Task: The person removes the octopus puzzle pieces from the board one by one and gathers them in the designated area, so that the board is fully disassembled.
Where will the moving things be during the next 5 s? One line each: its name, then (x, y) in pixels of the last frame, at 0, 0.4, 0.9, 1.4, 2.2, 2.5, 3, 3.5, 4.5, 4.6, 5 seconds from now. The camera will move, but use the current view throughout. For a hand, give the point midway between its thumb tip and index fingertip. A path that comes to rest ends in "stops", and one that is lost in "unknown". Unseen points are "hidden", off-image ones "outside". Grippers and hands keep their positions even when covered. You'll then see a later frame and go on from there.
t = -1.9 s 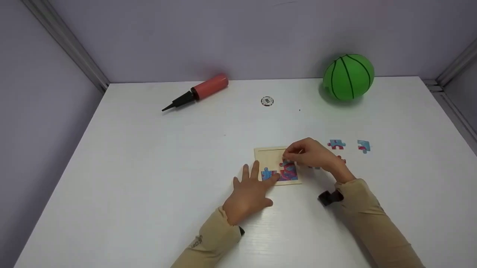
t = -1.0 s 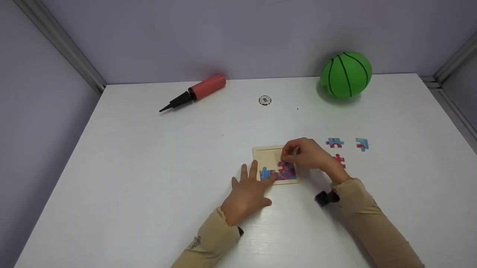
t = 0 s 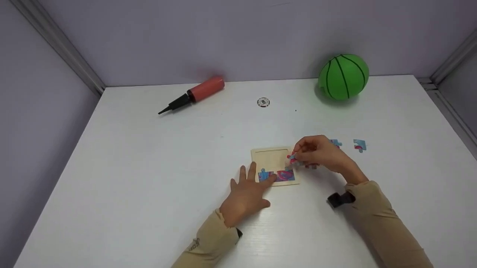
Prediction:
pink and blue puzzle edge piece: (294, 159) (327, 158) (360, 161) (362, 163) stops
blue puzzle corner piece: (263, 176) (263, 176) (263, 176) (263, 176) (263, 176) (263, 176) (265, 177) (264, 177) (265, 174) (268, 171) (280, 167)
right hand: (295, 154) (328, 153) (360, 157) (360, 158) (332, 151) (298, 157) (264, 165) (263, 168) (266, 166) (268, 163) (282, 159)

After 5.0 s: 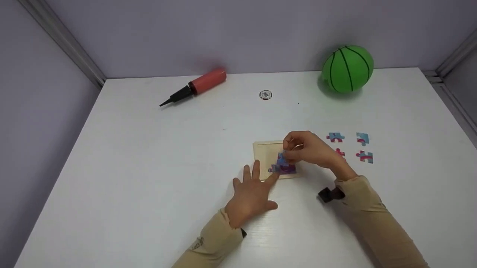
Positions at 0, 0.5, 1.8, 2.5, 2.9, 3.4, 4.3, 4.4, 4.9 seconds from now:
blue puzzle corner piece: (282, 159) (306, 163) (320, 174) stops
purple and blue puzzle edge piece: (277, 169) (277, 169) (277, 169) (277, 169) (277, 170) (276, 171) (276, 169) (276, 169) (284, 163)
left hand: (278, 187) (277, 187) (277, 187) (289, 185) stops
right hand: (284, 152) (307, 158) (316, 162) (287, 157) (275, 161) (273, 163) (274, 165) (274, 165) (284, 157)

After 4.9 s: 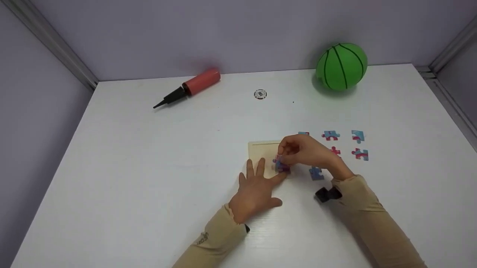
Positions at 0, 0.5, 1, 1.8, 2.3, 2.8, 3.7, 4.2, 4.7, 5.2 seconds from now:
purple and blue puzzle edge piece: (280, 163) (309, 163) (336, 172) (341, 174) stops
magenta and blue puzzle corner piece: (285, 168) (285, 168) (285, 168) (285, 168) (285, 168) (283, 169) (284, 169) (284, 169) (299, 162) (346, 166)
left hand: (283, 186) (283, 185) (282, 185) (282, 186) (283, 187) (281, 185) (272, 181) stops
right hand: (280, 157) (309, 158) (334, 167) (338, 167) (330, 160) (285, 158) (282, 162) (283, 160) (299, 154) (344, 157)

